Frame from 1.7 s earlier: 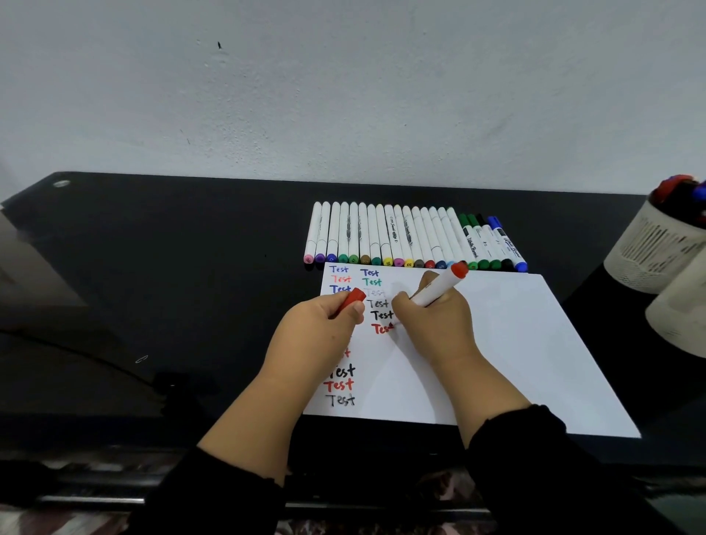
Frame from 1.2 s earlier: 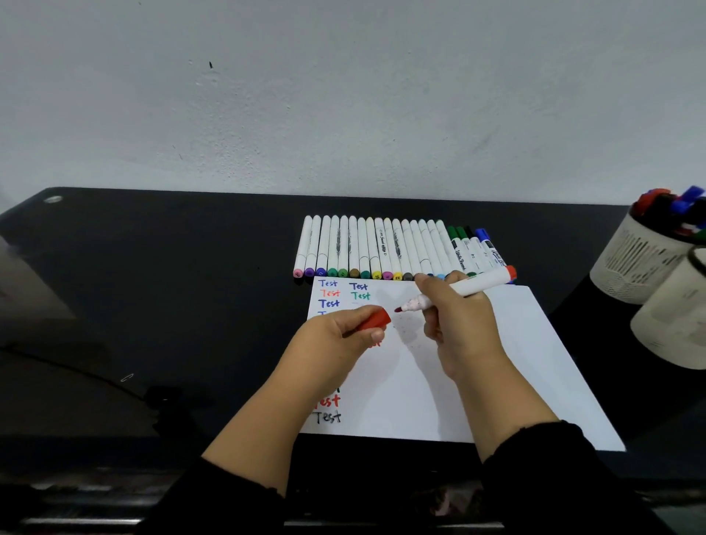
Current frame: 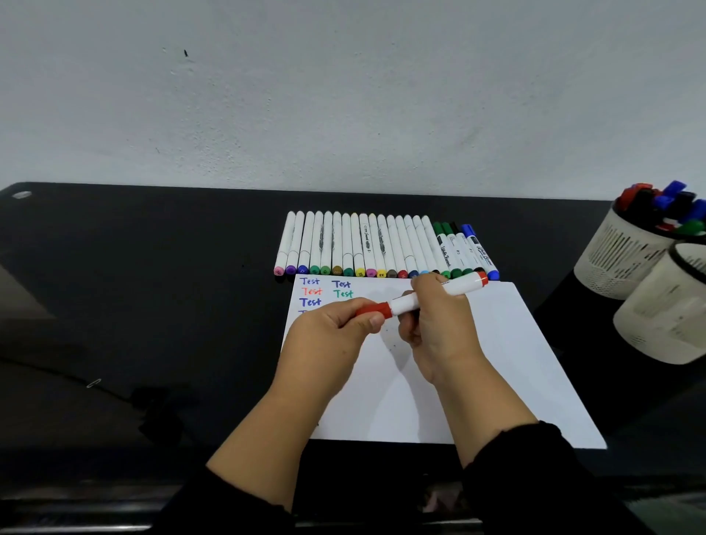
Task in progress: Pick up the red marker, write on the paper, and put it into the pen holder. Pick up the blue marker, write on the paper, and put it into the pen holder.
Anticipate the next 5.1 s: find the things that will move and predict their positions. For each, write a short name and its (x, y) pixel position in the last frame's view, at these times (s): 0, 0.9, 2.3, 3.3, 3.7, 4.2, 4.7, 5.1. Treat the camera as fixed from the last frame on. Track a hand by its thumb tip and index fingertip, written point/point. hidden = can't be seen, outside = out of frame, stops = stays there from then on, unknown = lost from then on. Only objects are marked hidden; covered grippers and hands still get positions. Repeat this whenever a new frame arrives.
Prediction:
red whiteboard marker: (428, 296) (405, 298) outside outside outside outside stops
blue whiteboard marker: (480, 252) (480, 252) (480, 252) (480, 252) (480, 252) (480, 252) (481, 249) (498, 246)
red marker cap: (375, 311) (369, 314) outside outside outside outside stops
blue marker cap: (468, 231) (468, 231) (468, 231) (468, 231) (468, 231) (468, 231) (469, 229) (481, 224)
left hand: (380, 304)/(384, 301) (369, 307)/(365, 299) (511, 338)/(482, 294) (511, 339)/(475, 291) (501, 339)/(468, 291) (491, 348)/(448, 310) (487, 342)/(455, 288) (487, 344)/(453, 292)
right hand: (411, 279)/(411, 284) (411, 293)/(402, 263) outside (694, 252)/outside (693, 249)/(701, 243) (585, 251)/(590, 257) (490, 259)/(497, 269) (507, 260)/(507, 272)

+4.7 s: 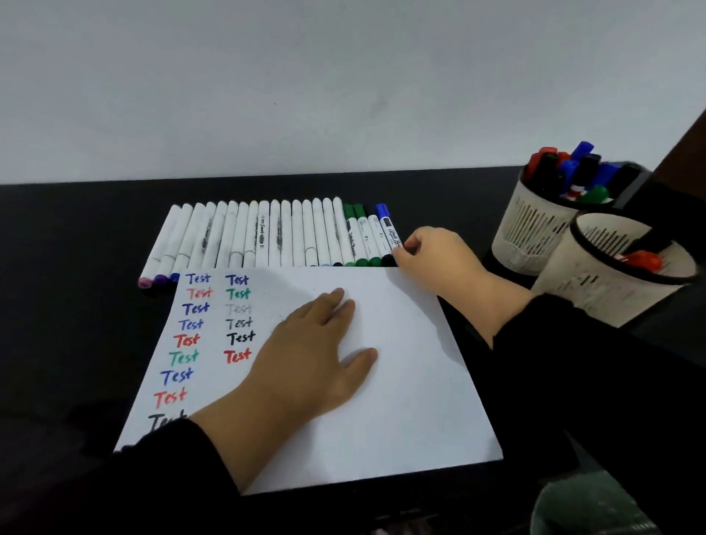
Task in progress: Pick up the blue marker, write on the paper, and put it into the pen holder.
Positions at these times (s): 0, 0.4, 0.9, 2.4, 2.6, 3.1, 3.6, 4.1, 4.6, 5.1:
blue whiteboard marker: (392, 233) (407, 228) (369, 293) (272, 327) (275, 313) (264, 305) (300, 296) (300, 319) (291, 324) (277, 332)
blue marker cap: (382, 211) (391, 204) (322, 282) (247, 358) (248, 355) (233, 354) (212, 365) (203, 344) (202, 337) (204, 332)
left hand: (371, 352)/(353, 284) (372, 354)/(352, 288) (328, 308)/(295, 245) (227, 375)/(230, 343) (226, 375)/(233, 351) (217, 369)/(216, 392) (188, 380)/(191, 351) (179, 353)/(184, 331) (178, 347)/(179, 323) (181, 343)/(179, 317)
right hand: (397, 245)/(407, 255) (412, 245)/(414, 258) (412, 295)/(439, 312) (242, 303)/(243, 335) (227, 306)/(228, 331) (231, 307)/(230, 331) (281, 295)/(277, 311) (272, 311)/(276, 338) (227, 316)/(255, 342) (221, 333)/(251, 352)

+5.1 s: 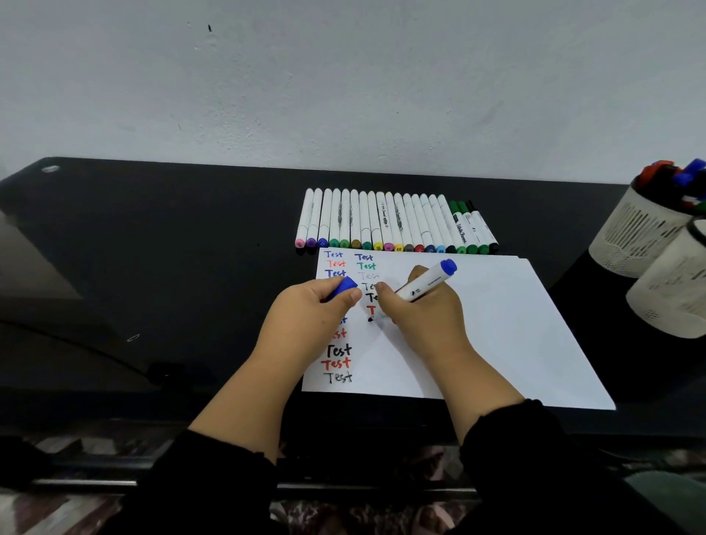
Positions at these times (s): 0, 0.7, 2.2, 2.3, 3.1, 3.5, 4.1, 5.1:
blue whiteboard marker: (417, 288) (424, 286) (443, 284) (448, 280) (430, 278) (427, 279) (424, 274) (574, 258)
blue marker cap: (344, 287) (346, 289) (357, 298) (362, 301) (380, 303) (383, 301) (381, 297) (548, 227)
left hand: (356, 282)/(342, 267) (358, 281)/(344, 266) (371, 293)/(357, 275) (376, 298)/(364, 279) (397, 304)/(390, 283) (397, 299)/(382, 278) (393, 292)/(378, 273) (512, 271)/(499, 240)
right hand: (379, 281)/(405, 297) (395, 284)/(416, 298) (416, 281)/(420, 302) (417, 276)/(420, 294) (408, 251)/(408, 277) (403, 270)/(412, 293) (397, 265)/(403, 284) (569, 268)/(573, 260)

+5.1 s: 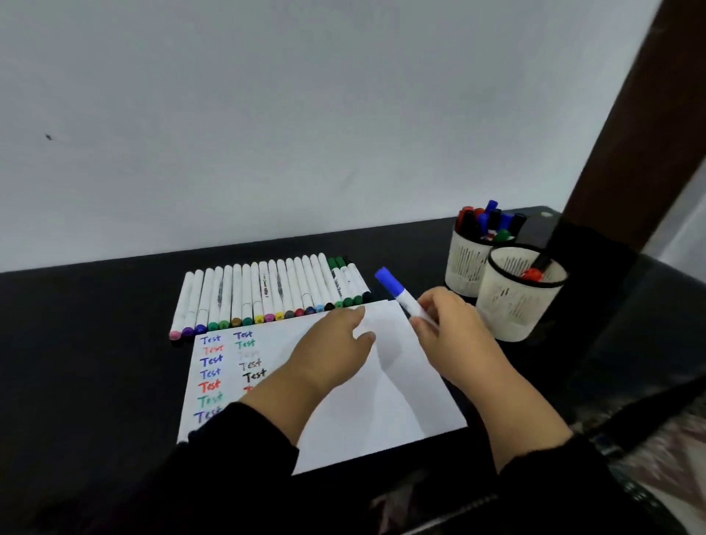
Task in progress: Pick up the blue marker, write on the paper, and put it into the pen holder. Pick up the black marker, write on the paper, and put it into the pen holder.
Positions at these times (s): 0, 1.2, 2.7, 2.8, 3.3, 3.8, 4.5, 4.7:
blue whiteboard marker: (410, 304) (519, 258) (518, 271) stops
black whiteboard marker: (359, 279) (359, 279) (359, 279) (359, 279) (365, 277) (377, 273) (349, 325) (313, 341)
blue marker cap: (388, 281) (521, 250) (518, 270) stops
black marker cap: (349, 260) (349, 260) (349, 260) (349, 260) (356, 259) (355, 263) (314, 354) (287, 378)
left hand: (372, 323)/(362, 295) (409, 332)/(391, 301) (371, 342)/(347, 305) (372, 341)/(348, 304) (369, 342)/(347, 303) (363, 344)/(346, 307) (322, 354)/(319, 329) (294, 377)/(296, 357)
right hand: (412, 312)/(415, 304) (500, 251)/(516, 248) (408, 260)/(412, 264) (395, 268)/(398, 270) (373, 292)/(362, 282) (380, 276)/(379, 266) (386, 288)/(366, 295) (318, 294)/(318, 326)

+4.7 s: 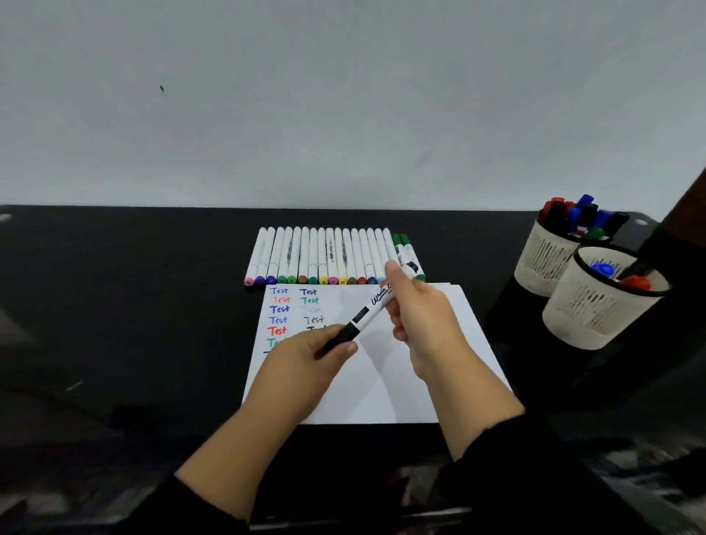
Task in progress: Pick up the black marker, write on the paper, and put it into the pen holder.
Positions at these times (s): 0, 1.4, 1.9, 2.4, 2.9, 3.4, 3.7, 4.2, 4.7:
black whiteboard marker: (372, 308) (385, 296) (372, 314) (367, 325) (353, 333) (356, 332) (357, 332) (361, 331) (376, 323)
black marker cap: (340, 339) (292, 352) (285, 336) (279, 337) (282, 334) (285, 335) (287, 335) (288, 335) (294, 343)
left hand: (352, 337)/(354, 319) (303, 350)/(306, 358) (293, 334)/(293, 319) (287, 335)/(294, 339) (289, 333)/(295, 330) (292, 334)/(298, 330) (293, 334)/(299, 332) (294, 335)/(297, 327) (301, 342)/(300, 323)
right hand: (385, 262)/(380, 293) (370, 294)/(370, 302) (339, 303)/(345, 324) (334, 320)/(346, 339) (322, 329)/(342, 346) (327, 330)/(349, 347) (329, 331)/(350, 347) (335, 329)/(355, 346) (349, 322)/(361, 337)

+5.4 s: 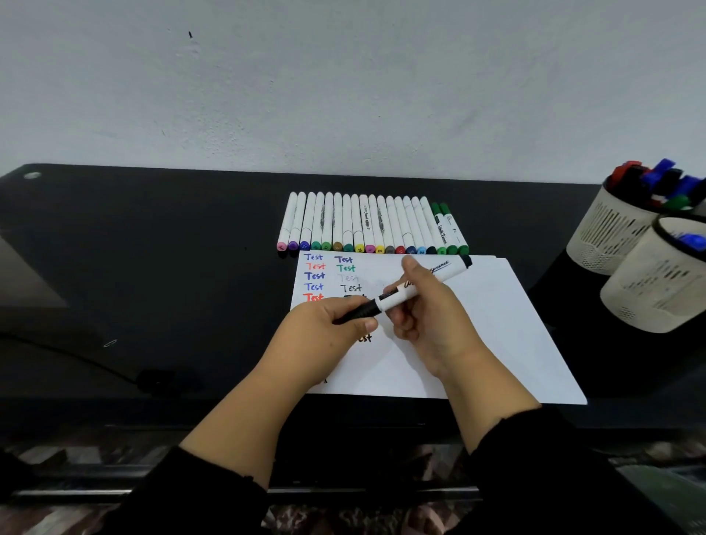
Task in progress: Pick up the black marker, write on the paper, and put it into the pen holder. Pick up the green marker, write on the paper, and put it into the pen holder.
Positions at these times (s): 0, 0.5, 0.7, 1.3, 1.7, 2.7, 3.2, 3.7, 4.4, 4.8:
black whiteboard marker: (407, 290) (409, 289) (409, 289) (410, 278) (553, 239) (686, 222) (670, 222) (675, 224) (699, 244) outside
black marker cap: (361, 312) (365, 308) (367, 309) (374, 293) (528, 242) (703, 201) (676, 207) (676, 219) (697, 241) outside
left hand: (374, 312)/(379, 292) (375, 308)/(390, 311) (371, 306)/(378, 305) (386, 287)/(394, 286) (493, 220)/(487, 215) (507, 293)/(482, 257) (504, 293)/(481, 257) (503, 293)/(480, 258) (466, 283)/(457, 248) (458, 288)/(435, 247)
right hand: (394, 259)/(391, 292) (401, 280)/(412, 286) (398, 280)/(405, 288) (411, 285)/(405, 256) (559, 239)/(554, 218) (688, 219)/(701, 232) (670, 224)/(686, 233) (652, 223)/(683, 226) (594, 193)/(601, 205) (484, 231)/(492, 237)

